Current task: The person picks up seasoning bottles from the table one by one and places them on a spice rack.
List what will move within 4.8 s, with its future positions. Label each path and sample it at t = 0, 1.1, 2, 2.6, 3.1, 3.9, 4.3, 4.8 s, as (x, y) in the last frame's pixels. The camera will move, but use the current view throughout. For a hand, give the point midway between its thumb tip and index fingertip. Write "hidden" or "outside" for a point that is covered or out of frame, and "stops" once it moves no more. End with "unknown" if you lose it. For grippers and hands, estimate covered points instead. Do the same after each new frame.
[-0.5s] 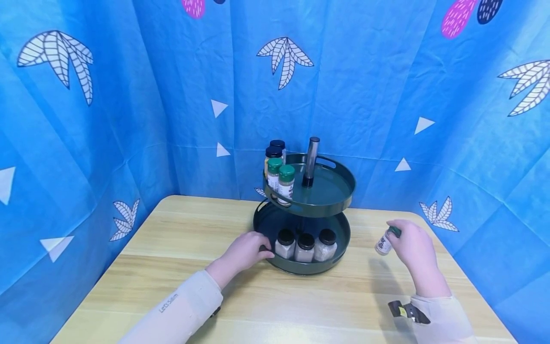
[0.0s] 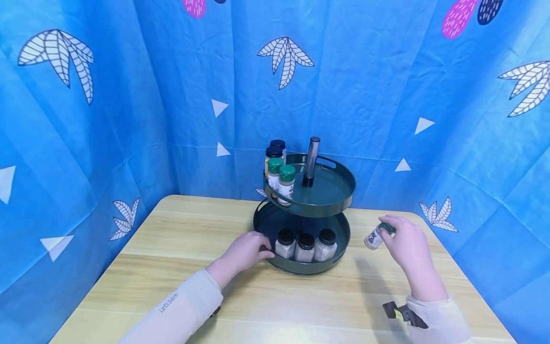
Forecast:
small seasoning bottle with green cap: (378, 236) (355, 231) (343, 240) (339, 243) stops
right hand: (379, 224) (356, 221) (338, 229) (334, 235) (333, 236) (336, 237) stops

